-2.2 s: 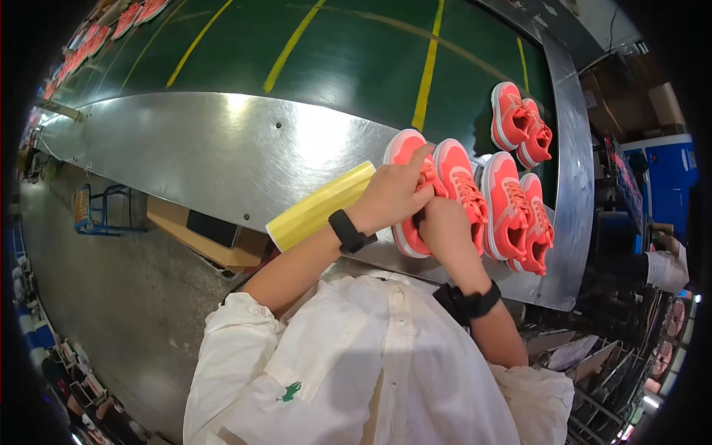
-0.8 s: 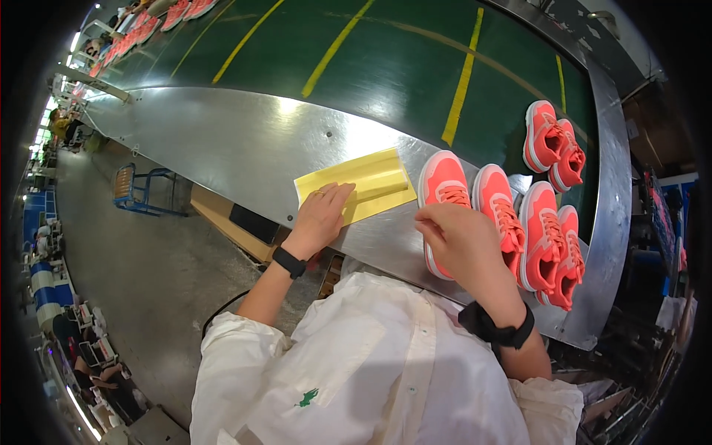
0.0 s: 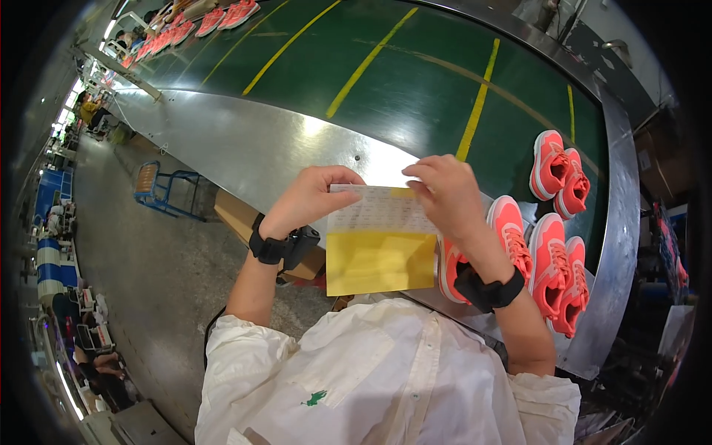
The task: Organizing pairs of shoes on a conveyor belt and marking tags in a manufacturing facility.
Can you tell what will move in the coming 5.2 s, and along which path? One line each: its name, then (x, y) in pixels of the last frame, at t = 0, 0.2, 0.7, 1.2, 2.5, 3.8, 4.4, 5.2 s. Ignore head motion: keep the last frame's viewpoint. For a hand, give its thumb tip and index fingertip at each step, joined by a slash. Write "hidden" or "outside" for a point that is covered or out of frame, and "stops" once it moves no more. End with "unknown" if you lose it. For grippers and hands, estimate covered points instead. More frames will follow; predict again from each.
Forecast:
yellow label sheet: (380, 239) (374, 241) (384, 248) (484, 286) (476, 277) (475, 275) (473, 273) (466, 207)
pair of coral sneakers: (558, 273) (558, 273) (558, 273) (553, 274) (548, 270) (544, 277) (543, 275) (539, 270)
left hand: (356, 195)/(360, 187) (367, 187)/(371, 184) (336, 166)/(337, 167) (534, 276)/(541, 276) (525, 271)/(527, 271) (520, 275)/(528, 277) (517, 271)/(519, 272) (463, 240)/(492, 259)
right hand: (412, 181)/(411, 176) (401, 196)/(398, 190) (513, 230)/(514, 227) (545, 295)/(548, 296) (537, 276)/(537, 278) (530, 281)/(529, 288) (537, 283)/(535, 284) (531, 318)/(542, 296)

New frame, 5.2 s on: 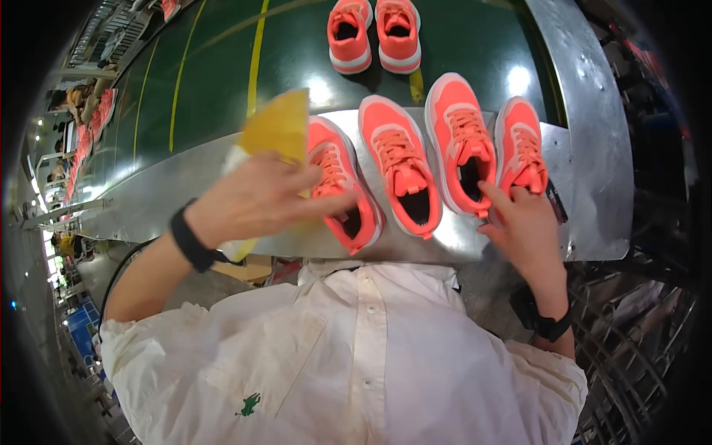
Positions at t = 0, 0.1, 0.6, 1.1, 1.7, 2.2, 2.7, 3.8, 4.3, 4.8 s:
yellow label sheet: (267, 167) (296, 146) (282, 157) (272, 39) (231, 111) (253, 222) (239, 236) (260, 205) (263, 202) (258, 215)
pair of coral sneakers: (372, 175) (372, 175) (341, 90) outside (178, 48) stops
pair of coral sneakers: (487, 150) (485, 146) (516, 56) outside outside stops
pair of coral sneakers: (374, 33) (374, 33) (374, 33) (374, 33) (370, 37) (383, 155) (380, 162) (369, 153) stops
black and red thread snips: (556, 202) (556, 202) (556, 202) (556, 202) (556, 202) (556, 202) (562, 192) (447, 143) (458, 166) (490, 166)
left hand: (302, 195)/(351, 193) (346, 198)/(393, 206) (312, 103)/(315, 93) outside (215, 62)/(210, 61) (320, 202)/(314, 187) (337, 216)/(320, 184) (350, 210)/(355, 177) (352, 213)/(345, 172) (359, 211)/(338, 192)
right hand: (490, 224)/(489, 190) (481, 221)/(480, 186) (522, 37)/(519, 40) outside (354, 77)/(370, 57) (386, 234)/(386, 199) (562, 205)/(567, 189) (447, 155)/(447, 135) (449, 175)/(450, 160) (481, 175)/(487, 161)

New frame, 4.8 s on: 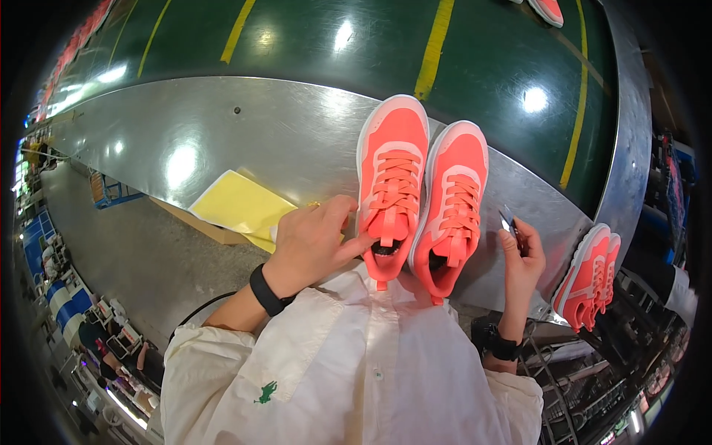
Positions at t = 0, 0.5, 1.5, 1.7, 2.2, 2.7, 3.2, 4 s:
yellow label sheet: (245, 209) (235, 226) (348, 252) (353, 241) (350, 226) (346, 218) (341, 173) (329, 177)
pair of coral sneakers: (421, 198) (476, 184) (476, 184) (476, 184) (476, 184) (476, 184) (476, 184) (479, 172)
left hand: (369, 236)/(352, 208) (353, 220)/(332, 208) (339, 155)/(335, 150) (341, 139)/(336, 129) (340, 158)/(339, 148) (335, 147)/(332, 140) (293, 112)/(286, 102) (464, 150)/(477, 87)
right hand: (499, 233)/(509, 220) (431, 276)/(449, 249) (382, 193)/(380, 162) (368, 207)/(369, 185) (371, 181)/(368, 166) (363, 179)/(356, 164) (485, 199)/(486, 190) (463, 182)/(465, 182)

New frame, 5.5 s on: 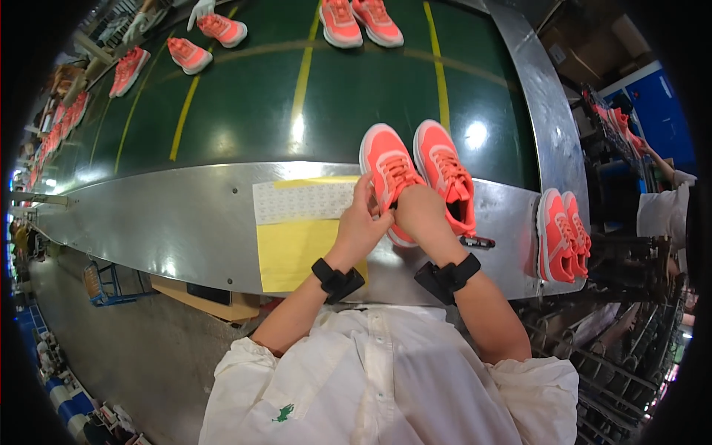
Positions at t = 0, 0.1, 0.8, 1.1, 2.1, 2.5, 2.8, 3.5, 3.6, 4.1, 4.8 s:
yellow label sheet: (309, 234) (309, 234) (318, 230) (319, 239) (340, 233) (355, 232) (339, 240) (327, 245) stops
pair of coral sneakers: (417, 180) (421, 182) (435, 154) (451, 74) (431, 45) stops
pair of coral sneakers: (562, 236) (562, 236) (562, 236) (561, 236) (559, 234) (563, 223) (496, 184) (394, 209) (395, 210) (404, 216) (424, 206)
left hand: (392, 212)/(369, 172) (395, 213)/(371, 172) (264, 206)/(254, 193) (273, 214)/(258, 204) (275, 195)/(270, 192) (300, 187)/(296, 180) (286, 196)/(282, 190) (374, 236)/(349, 202) (372, 241)/(349, 206) (380, 266)/(350, 218) (390, 249)/(376, 200)
right hand: (394, 214)/(406, 208) (396, 213)/(406, 208) (441, 154)/(451, 151) (470, 48)/(464, 57) (553, 275)/(566, 265) (556, 256)/(566, 247) (501, 212)/(517, 202) (434, 244)/(446, 213) (428, 242)/(440, 210) (432, 252)/(448, 222) (447, 244)/(465, 212)

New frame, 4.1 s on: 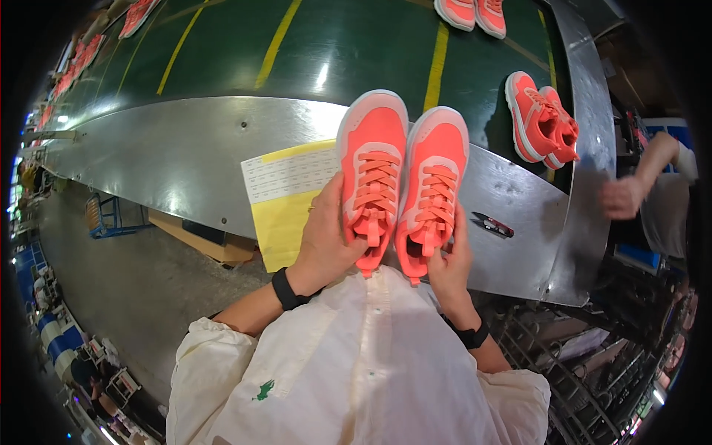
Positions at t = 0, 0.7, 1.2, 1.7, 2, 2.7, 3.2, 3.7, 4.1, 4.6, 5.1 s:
yellow label sheet: (298, 202) (298, 202) (298, 202) (312, 216) (329, 226) (350, 211) (335, 191) stops
pair of coral sneakers: (402, 184) (429, 178) (446, 186) (446, 186) (446, 186) (446, 186) (446, 186) (470, 188) (476, 188) (481, 186) (482, 188)
small white sticker: hidden hidden hidden hidden hidden hidden (479, 217) (457, 219) hidden hidden hidden
left hand: (366, 235)/(339, 174) (380, 218)/(372, 158) (261, 160)/(256, 145) (267, 159)/(267, 158) (289, 157)/(289, 160) (298, 149)/(298, 150) (399, 185)/(403, 139) (461, 192)/(473, 136) (473, 194)/(471, 144) (450, 207)/(440, 152) (452, 215)/(438, 161)
right hand: (430, 231)/(456, 200) (449, 226)/(478, 194) (509, 213)/(516, 194) (318, 169)/(305, 153) (314, 165)/(304, 155) (342, 156)/(344, 150) (485, 217)/(488, 212) (461, 219)/(471, 206) (457, 208)/(464, 209) stops

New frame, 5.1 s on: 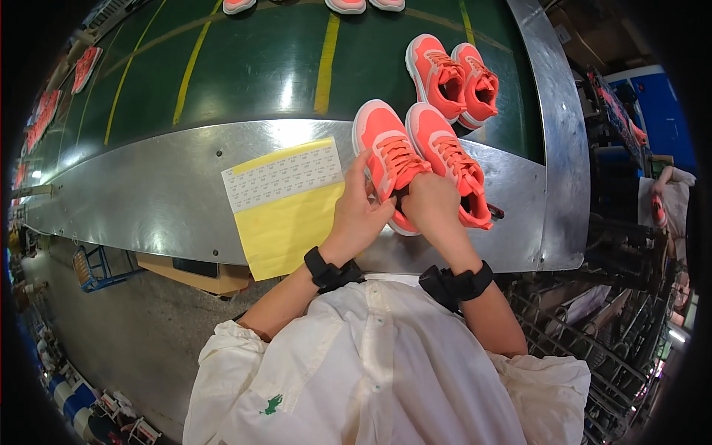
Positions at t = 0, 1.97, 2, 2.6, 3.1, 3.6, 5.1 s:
yellow label sheet: (287, 207) (326, 227) (326, 228) (333, 208) (352, 174) (365, 192) (365, 192)
pair of coral sneakers: (421, 167) (505, 46) (503, 43) (478, 18) stops
pair of coral sneakers: (451, 80) (451, 80) (451, 80) (444, 72) (458, 158) (441, 179) (444, 179)
left hand: (393, 201)/(367, 151) (260, 196)/(255, 198) (261, 196)/(255, 198) (259, 180)/(254, 187) (304, 161)/(281, 146) (413, 208)/(381, 172) (411, 212)/(401, 168)
right hand: (405, 197)/(413, 195) (531, 26)/(525, 27) (527, 21)/(521, 20) (434, 135)/(436, 105) (438, 218)/(453, 193) (476, 217)/(491, 192) (504, 209)/(509, 200)

